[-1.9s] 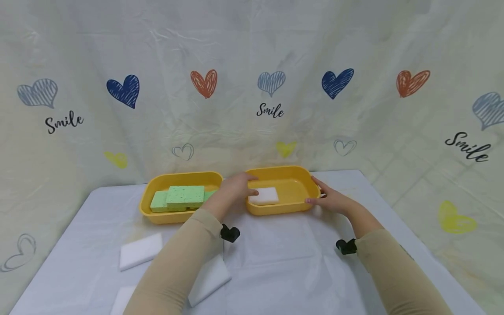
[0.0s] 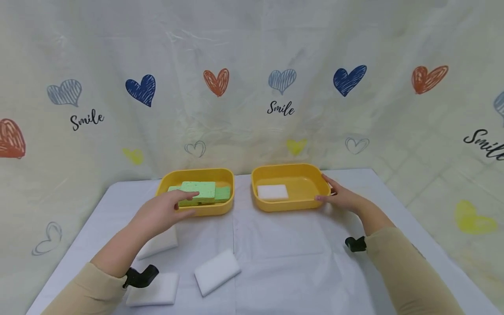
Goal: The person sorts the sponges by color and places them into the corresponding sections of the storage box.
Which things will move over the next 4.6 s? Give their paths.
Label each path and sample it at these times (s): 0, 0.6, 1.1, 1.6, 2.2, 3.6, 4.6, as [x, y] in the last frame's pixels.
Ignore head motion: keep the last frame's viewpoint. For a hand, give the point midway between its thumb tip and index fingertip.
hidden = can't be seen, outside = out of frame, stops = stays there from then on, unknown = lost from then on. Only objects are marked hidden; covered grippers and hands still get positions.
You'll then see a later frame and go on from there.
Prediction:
white sponge: [158, 243] [158, 243] [158, 243] [155, 242] [157, 239] [222, 197] [278, 180]
left hand: [203, 206] [164, 233] [155, 245] [152, 249] [155, 246] [219, 204] [276, 185]

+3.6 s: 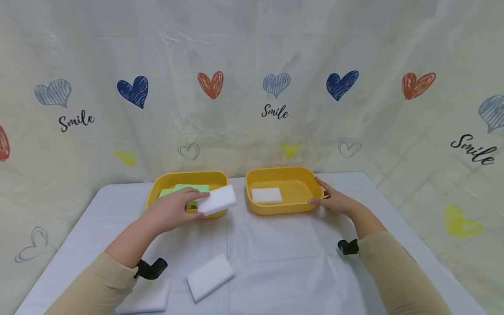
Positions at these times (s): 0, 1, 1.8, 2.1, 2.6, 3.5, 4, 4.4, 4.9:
white sponge: [216, 200] [272, 182] [301, 189] [300, 190] stops
left hand: [213, 207] [270, 188] [301, 193] [299, 194] [297, 193] [301, 187] [298, 183] [283, 185] [259, 195]

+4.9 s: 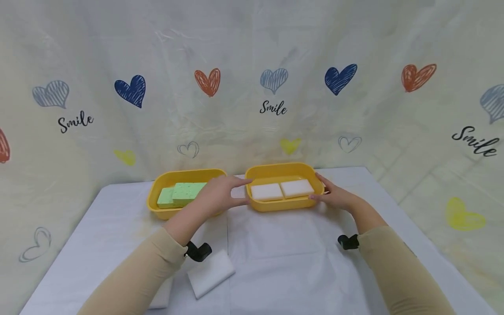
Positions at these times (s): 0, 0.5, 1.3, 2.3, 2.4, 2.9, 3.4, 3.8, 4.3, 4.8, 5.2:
white sponge: [211, 274] [211, 274] [210, 273] [212, 258] [213, 254] [226, 232] [248, 206] [269, 185] [288, 177] [296, 178] [299, 180]
left hand: [258, 193] [230, 220] [227, 266] [223, 260] [224, 255] [236, 234] [256, 207] [277, 188] [296, 179] [305, 181] [308, 183]

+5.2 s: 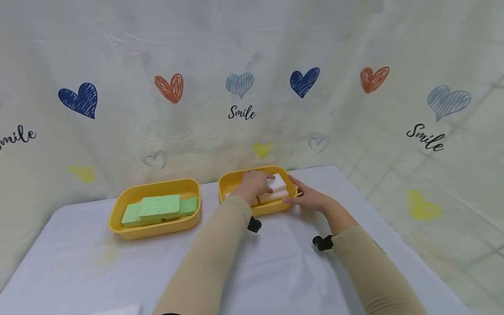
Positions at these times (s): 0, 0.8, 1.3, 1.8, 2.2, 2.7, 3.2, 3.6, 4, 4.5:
white sponge: [120, 311] [120, 311] [120, 311] [120, 311] [120, 311] [120, 311] [120, 311] outside outside [87, 314]
left hand: [281, 185] [280, 181] [276, 183] [252, 197] [221, 215] [176, 257] [144, 302] outside outside [131, 303]

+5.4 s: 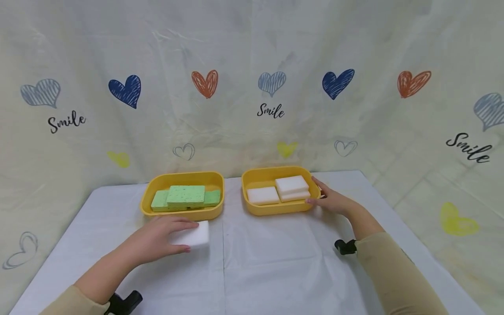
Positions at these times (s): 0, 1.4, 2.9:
white sponge: [189, 235] [264, 181] [262, 188]
left hand: [201, 240] [273, 183] [275, 185]

